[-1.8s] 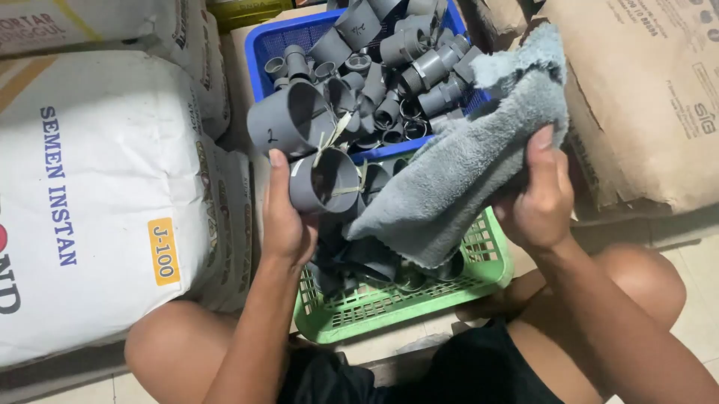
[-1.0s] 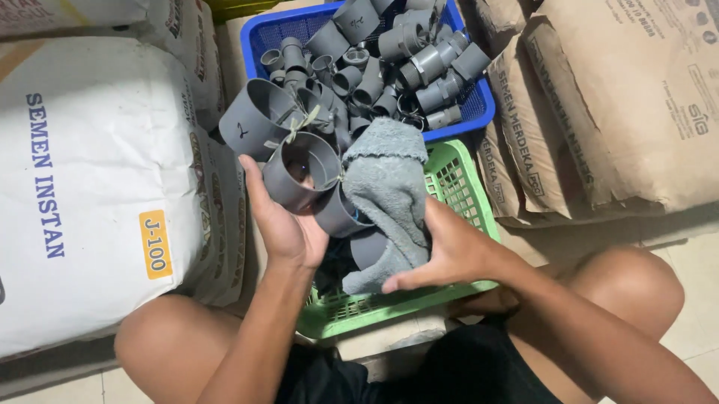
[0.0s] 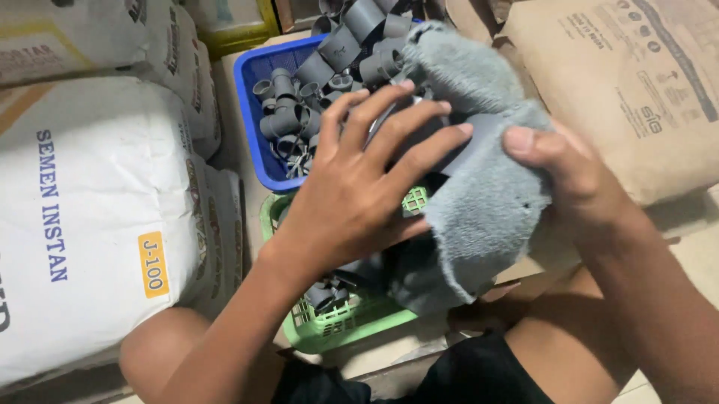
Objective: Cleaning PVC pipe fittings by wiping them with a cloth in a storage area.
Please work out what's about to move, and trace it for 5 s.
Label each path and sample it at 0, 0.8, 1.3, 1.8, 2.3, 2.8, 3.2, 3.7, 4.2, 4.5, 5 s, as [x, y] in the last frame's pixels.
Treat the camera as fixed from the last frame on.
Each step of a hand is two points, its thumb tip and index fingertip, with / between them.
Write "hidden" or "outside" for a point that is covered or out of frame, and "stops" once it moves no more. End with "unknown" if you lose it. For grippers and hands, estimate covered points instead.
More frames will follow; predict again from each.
tied bundle of gray PVC couplings: [421, 140] [348, 180] [387, 191] [382, 182] [378, 180] [328, 164] [310, 165] [320, 168] [329, 168] [325, 169] [375, 149]
gray cleaning cloth: [485, 180] [457, 126] [448, 168] [432, 185] [427, 208] [446, 148] [378, 188] [393, 221] [409, 192] [384, 209] [419, 206]
left hand: [435, 214]/[464, 127] [318, 194]/[318, 124] [364, 206]/[364, 133] [357, 200]/[352, 127] [345, 188]/[351, 124] [306, 178]/[302, 127] [262, 172]/[304, 132] [275, 170]/[310, 149] [291, 165]/[328, 159] [283, 176]/[321, 157] [383, 162]/[340, 117]
right hand: [520, 139]/[484, 131] [481, 177]/[464, 159] [463, 183]/[453, 218] [461, 231]/[426, 161] [410, 212]/[412, 149] [471, 170]/[470, 127] [410, 230]/[383, 191] [378, 242]/[362, 179] [423, 201]/[435, 171] [403, 257]/[379, 186] [394, 203]/[413, 184]

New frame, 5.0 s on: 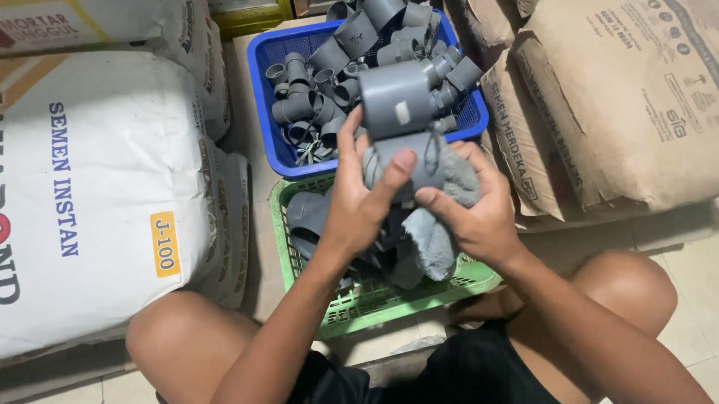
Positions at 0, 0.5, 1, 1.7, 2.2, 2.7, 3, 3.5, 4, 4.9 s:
tied bundle of gray PVC couplings: [402, 140] [343, 121] [326, 125] [384, 138] [363, 133] [355, 131] [376, 133] [388, 145] [341, 132] [327, 127]
gray cleaning cloth: [444, 202] [462, 160] [420, 152] [418, 217] [452, 184] [411, 217] [424, 199] [455, 174] [476, 128] [390, 139]
left hand: [417, 154]/[365, 106] [326, 129]/[348, 121] [275, 123]/[326, 92] [390, 148]/[387, 129] [358, 148]/[368, 136] [334, 140]/[349, 127] [400, 153]/[383, 121] [397, 144]/[388, 126] [313, 115]/[347, 107] [286, 103]/[342, 95]
right hand: [418, 197]/[438, 179] [463, 179]/[477, 106] [478, 200]/[448, 139] [397, 232]/[406, 204] [455, 187]/[476, 118] [421, 247]/[404, 167] [390, 229]/[408, 163] [430, 177]/[443, 152] [540, 156]/[523, 154] [392, 230]/[389, 174]

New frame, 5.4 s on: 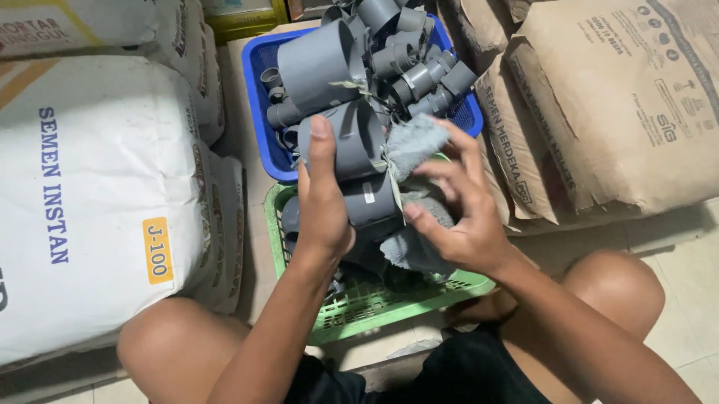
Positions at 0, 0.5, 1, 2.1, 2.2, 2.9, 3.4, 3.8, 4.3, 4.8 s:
tied bundle of gray PVC couplings: [343, 135] [342, 137] [369, 144] [377, 145] [378, 145] [393, 143] [350, 121] [320, 110] [353, 127] [346, 132]
gray cleaning cloth: [418, 196] [408, 227] [421, 215] [456, 182] [456, 176] [441, 206] [464, 158] [438, 155] [463, 176] [405, 181]
left hand: [316, 119]/[353, 106] [313, 126]/[349, 117] [355, 134]/[376, 136] [389, 139]/[389, 135] [392, 141]/[390, 136] [436, 184]/[403, 141] [374, 146]/[355, 103] [336, 131]/[336, 112] [348, 129]/[364, 128] [341, 130]/[359, 126]
right hand: [403, 208]/[408, 175] [408, 248]/[389, 184] [384, 244]/[384, 200] [443, 182]/[484, 131] [448, 170]/[475, 147] [427, 204]/[429, 161] [512, 170]/[509, 133] [507, 182]/[503, 98] [465, 171]/[475, 117] [408, 229]/[410, 164]

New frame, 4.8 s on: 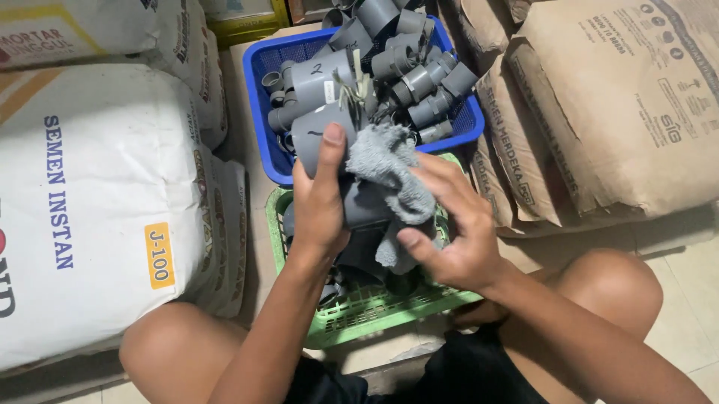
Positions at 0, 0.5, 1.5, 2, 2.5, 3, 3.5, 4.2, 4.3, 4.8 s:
tied bundle of gray PVC couplings: [337, 137] [349, 143] [401, 146] [385, 139] [380, 142] [394, 135] [375, 134] [385, 163] [386, 159] [429, 138]
gray cleaning cloth: [395, 185] [404, 208] [432, 204] [417, 213] [426, 203] [445, 203] [451, 180] [440, 192] [444, 190] [485, 182]
left hand: [330, 136]/[351, 131] [359, 136]/[351, 139] [396, 168]/[393, 147] [394, 158]/[387, 145] [387, 161]/[384, 139] [413, 179]/[394, 140] [397, 171]/[376, 128] [376, 152]/[392, 129] [375, 152]/[390, 131] [383, 153]/[414, 156]
right hand: [400, 233]/[400, 168] [376, 243]/[391, 202] [456, 187]/[446, 111] [441, 190]/[426, 167] [402, 223]/[427, 126] [435, 199]/[434, 149] [458, 192]/[457, 157] [401, 231]/[445, 131] [406, 224]/[444, 132] [483, 167]/[488, 108]

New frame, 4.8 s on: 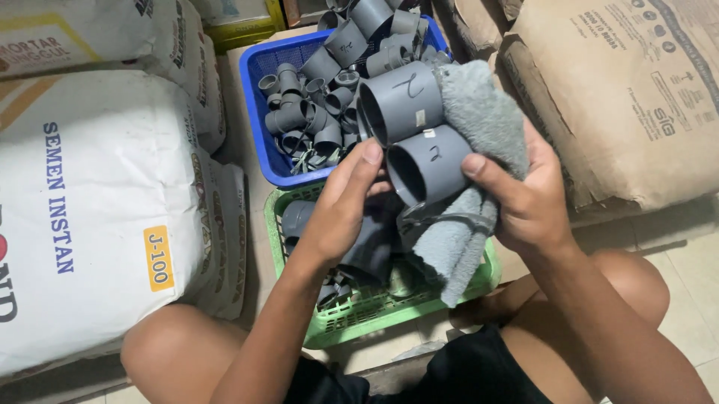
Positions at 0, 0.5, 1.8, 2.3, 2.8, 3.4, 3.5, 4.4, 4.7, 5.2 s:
tied bundle of gray PVC couplings: [418, 137] [431, 180] [398, 193] [381, 181] [398, 187] [394, 177] [395, 175] [368, 151] [366, 157] [375, 171]
gray cleaning cloth: [474, 180] [490, 196] [444, 211] [433, 208] [430, 228] [441, 194] [442, 193] [434, 167] [433, 161] [398, 201]
left hand: [371, 152]/[404, 155] [419, 221]/[440, 147] [425, 232]/[393, 157] [400, 204]/[373, 144] [421, 225]/[387, 153] [415, 210]/[379, 140] [420, 212]/[382, 140] [385, 179]/[356, 117] [384, 185]/[363, 124] [382, 191]/[367, 161]
right hand: [471, 165]/[475, 106] [483, 169]/[468, 120] [452, 215]/[417, 173] [452, 202]/[446, 157] [435, 237]/[416, 175] [432, 198]/[443, 132] [436, 192]/[441, 140] [444, 175]/[474, 116] [436, 177]/[443, 147] [417, 186]/[409, 156]

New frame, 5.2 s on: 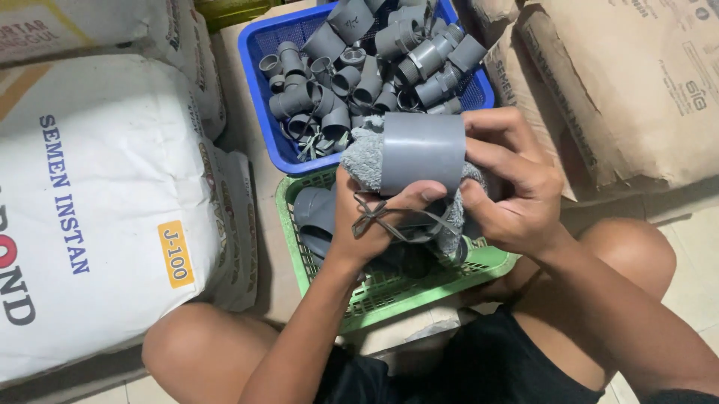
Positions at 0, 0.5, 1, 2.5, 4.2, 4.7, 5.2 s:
tied bundle of gray PVC couplings: [421, 166] [386, 149] [412, 153] [406, 151] [403, 157] [406, 161] [412, 166]
gray cleaning cloth: [444, 196] [463, 161] [463, 194] [471, 146] [447, 182] [452, 182] [457, 188]
left hand: [432, 187]/[410, 154] [404, 175]/[374, 120] [431, 174]/[399, 119] [417, 167]/[398, 114] [417, 174]/[395, 120] [421, 180]/[397, 121] [433, 180]/[403, 124]
right hand: [464, 181]/[458, 149] [480, 173]/[485, 136] [460, 190]/[457, 139] [481, 175]/[526, 52] [638, 318]/[621, 321] unknown

